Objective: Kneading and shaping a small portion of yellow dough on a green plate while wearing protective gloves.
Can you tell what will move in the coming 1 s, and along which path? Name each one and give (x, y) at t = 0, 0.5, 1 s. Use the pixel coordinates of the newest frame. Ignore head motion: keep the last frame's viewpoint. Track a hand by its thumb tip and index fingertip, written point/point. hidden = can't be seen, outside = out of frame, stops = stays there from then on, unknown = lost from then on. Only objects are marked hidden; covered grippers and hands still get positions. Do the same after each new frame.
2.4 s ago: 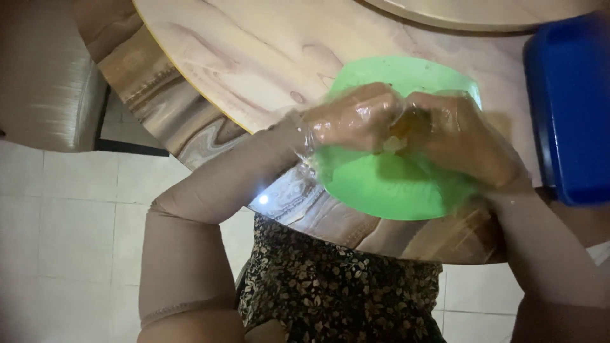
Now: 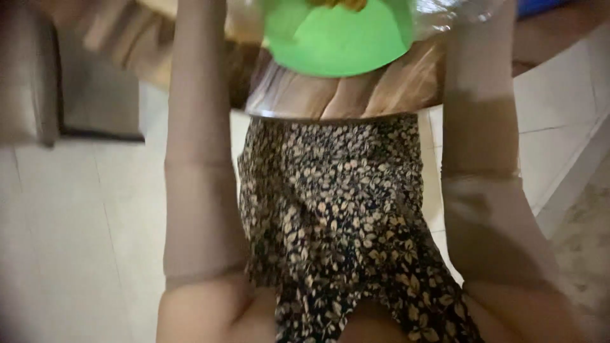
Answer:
yellow dough: (337, 3) (412, 40) (405, 53)
left hand: (270, 13)/(259, 15) (422, 19)/(414, 18) (399, 45)/(404, 38)
right hand: (348, 78)/(321, 37) (442, 21)/(425, 23) (404, 44)/(402, 45)

